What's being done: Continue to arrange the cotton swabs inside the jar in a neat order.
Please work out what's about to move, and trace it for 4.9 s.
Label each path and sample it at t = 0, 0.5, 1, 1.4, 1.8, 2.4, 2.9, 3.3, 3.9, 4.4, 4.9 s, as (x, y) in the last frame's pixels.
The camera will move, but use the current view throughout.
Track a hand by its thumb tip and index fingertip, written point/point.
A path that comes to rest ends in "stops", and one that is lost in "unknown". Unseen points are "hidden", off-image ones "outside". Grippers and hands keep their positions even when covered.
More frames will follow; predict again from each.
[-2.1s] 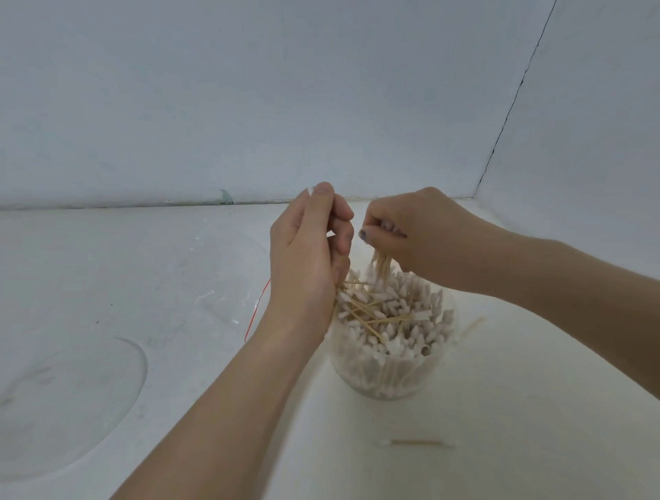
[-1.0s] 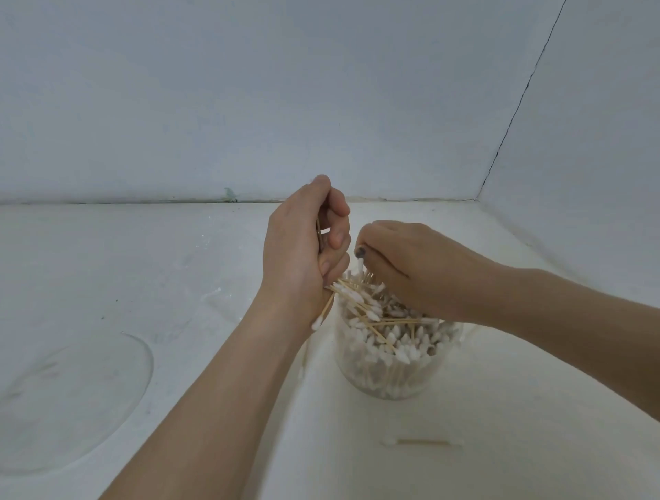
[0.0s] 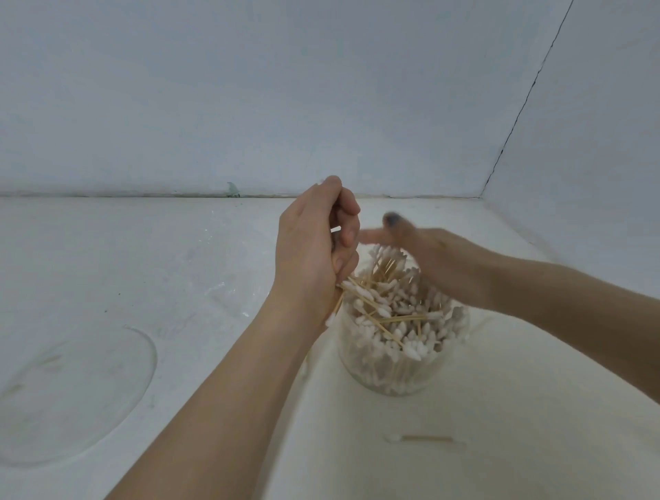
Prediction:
right hand: (378, 228)/(355, 234) (412, 232)/(376, 251) (401, 246)/(370, 261) (408, 262)/(368, 257) (404, 268)/(363, 250) (392, 283)/(356, 263) (409, 253)/(373, 245) (409, 272)/(372, 260) (392, 278)/(351, 269) (418, 275)/(376, 273) (390, 262)/(353, 245)

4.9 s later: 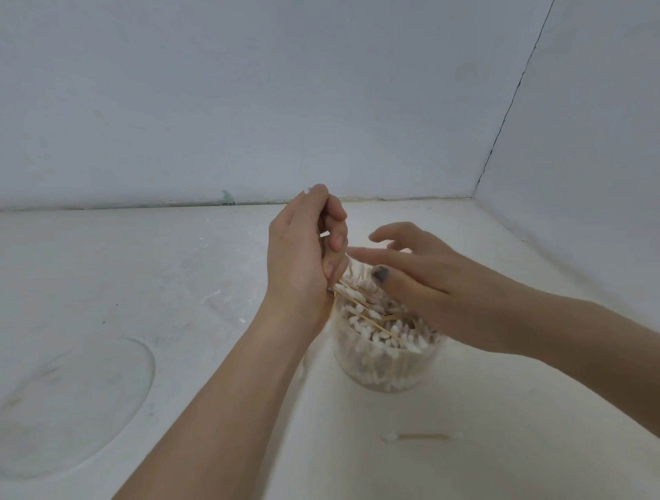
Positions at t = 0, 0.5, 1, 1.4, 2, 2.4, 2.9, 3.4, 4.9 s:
handful of cotton swabs: (337, 289) (338, 289) (339, 288) (346, 281) (367, 244) (371, 232) (376, 250) (363, 252) (368, 262)
left hand: (325, 195)/(341, 219) (325, 196)/(341, 220) (326, 196)/(342, 219) (340, 180)/(361, 207) (348, 132)/(372, 153) (341, 157)/(365, 170) (361, 164)/(383, 182) (343, 141)/(368, 164) (383, 123)/(383, 193)
right hand: (380, 264)/(345, 249) (380, 265)/(350, 267) (402, 270)/(371, 258) (408, 243)/(382, 231) (360, 273)/(365, 284) (377, 265)/(376, 273) (384, 279)/(378, 277) (358, 284)/(363, 270) (400, 242)/(393, 233)

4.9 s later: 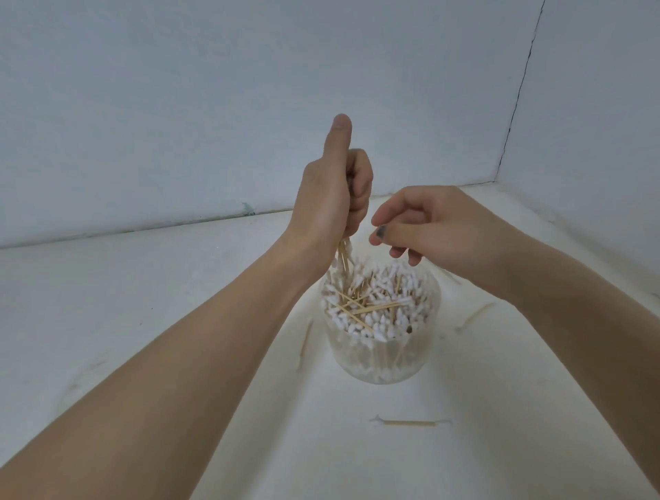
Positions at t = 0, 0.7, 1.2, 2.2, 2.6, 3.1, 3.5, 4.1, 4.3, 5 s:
handful of cotton swabs: (344, 256) (337, 252) (336, 262) (334, 256) (339, 254) (339, 275) (336, 260) (325, 241) (329, 252) (343, 266)
left hand: (345, 123)/(349, 188) (339, 210)/(354, 213) (328, 191)/(330, 201) (329, 219)/(344, 212) (338, 226)/(353, 216) (352, 240)/(374, 252) (338, 195)/(352, 222) (326, 170)/(335, 184) (325, 186)/(342, 204) (336, 231)/(360, 227)
right hand: (380, 233)/(373, 226) (373, 242)/(364, 237) (348, 262)/(340, 255) (351, 258)/(355, 262) (381, 256)/(363, 246) (392, 211)/(378, 221) (392, 214)/(380, 221) (393, 208)/(371, 215) stops

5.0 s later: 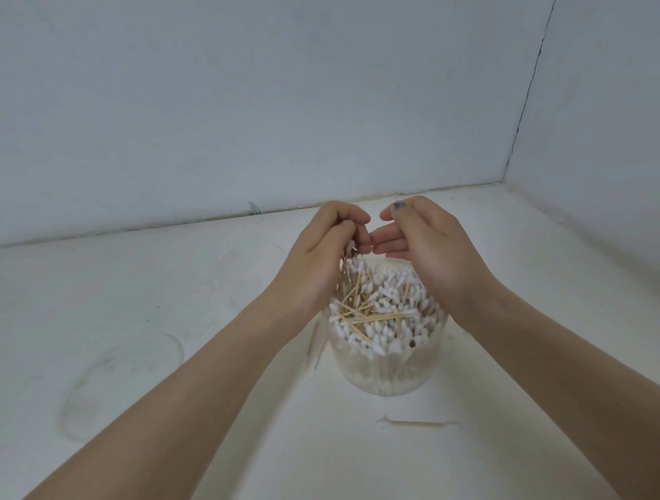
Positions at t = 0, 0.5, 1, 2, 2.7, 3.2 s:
handful of cotton swabs: (351, 266) (354, 268) (358, 276) (346, 285) (346, 285) hidden
left hand: (343, 230)/(368, 226) (347, 247)/(364, 243) (347, 253)/(351, 266) (340, 251)/(351, 263) (334, 254)/(356, 277) (355, 276)/(359, 281)
right hand: (399, 207)/(378, 218) (390, 200)/(359, 230) (393, 202)/(363, 249) (365, 233)/(365, 271) (360, 249)/(380, 287) (360, 245)/(368, 277)

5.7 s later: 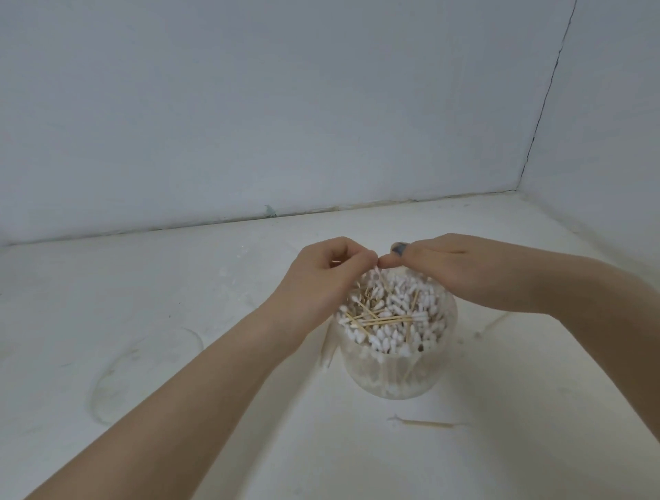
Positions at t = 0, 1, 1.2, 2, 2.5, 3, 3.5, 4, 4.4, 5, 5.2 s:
wooden cotton swab: (389, 320) (389, 320) (389, 320) (410, 300) (404, 293) (402, 310) hidden hidden hidden hidden hidden
wooden cotton swab: hidden (366, 311) (368, 314) (356, 302) (351, 307) (374, 309) hidden hidden hidden hidden hidden
left hand: (371, 254)/(374, 269) (364, 253)/(349, 266) (355, 298)/(339, 292) (335, 275)/(339, 289) (333, 278)/(342, 294) (363, 295)/(369, 307) (363, 267)/(358, 276) (352, 265)/(365, 268) (351, 286)/(377, 285) (350, 266)/(376, 282) (358, 262)/(385, 289)
right hand: (383, 247)/(393, 284) (405, 244)/(388, 251) (407, 290)/(401, 298) (425, 279)/(419, 294) (406, 260)/(395, 281) (394, 288)/(395, 304) (398, 280)/(391, 297) (414, 255)/(395, 241) (394, 273)/(402, 249) (396, 279)/(400, 259) (405, 263)/(391, 269)

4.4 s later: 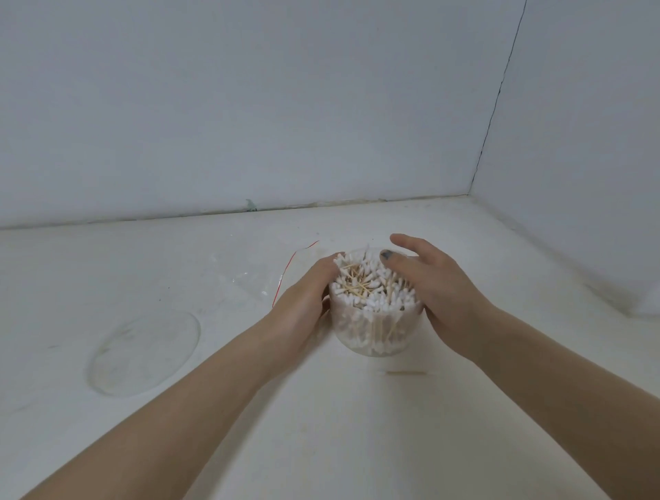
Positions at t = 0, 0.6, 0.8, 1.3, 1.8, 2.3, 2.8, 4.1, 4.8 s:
wooden cotton swab: hidden hidden hidden hidden (389, 286) (403, 232) (411, 291) hidden hidden
wooden cotton swab: hidden hidden hidden hidden hidden hidden hidden (396, 302) (408, 252)
left hand: (342, 264)/(363, 264) (341, 248)/(362, 262) (349, 243)/(371, 266) (352, 263)/(355, 263) (394, 272)/(392, 270) (396, 203)/(394, 213) (420, 273)/(412, 286) (402, 304)/(398, 295) (407, 237)/(408, 252)
right hand: (379, 252)/(384, 234) (380, 257)/(382, 242) (388, 243)/(374, 251) (379, 264)/(382, 245) (414, 242)/(406, 237) (438, 237)/(413, 242) (437, 239)/(414, 246) (437, 238)/(421, 240) (434, 234)/(416, 236)

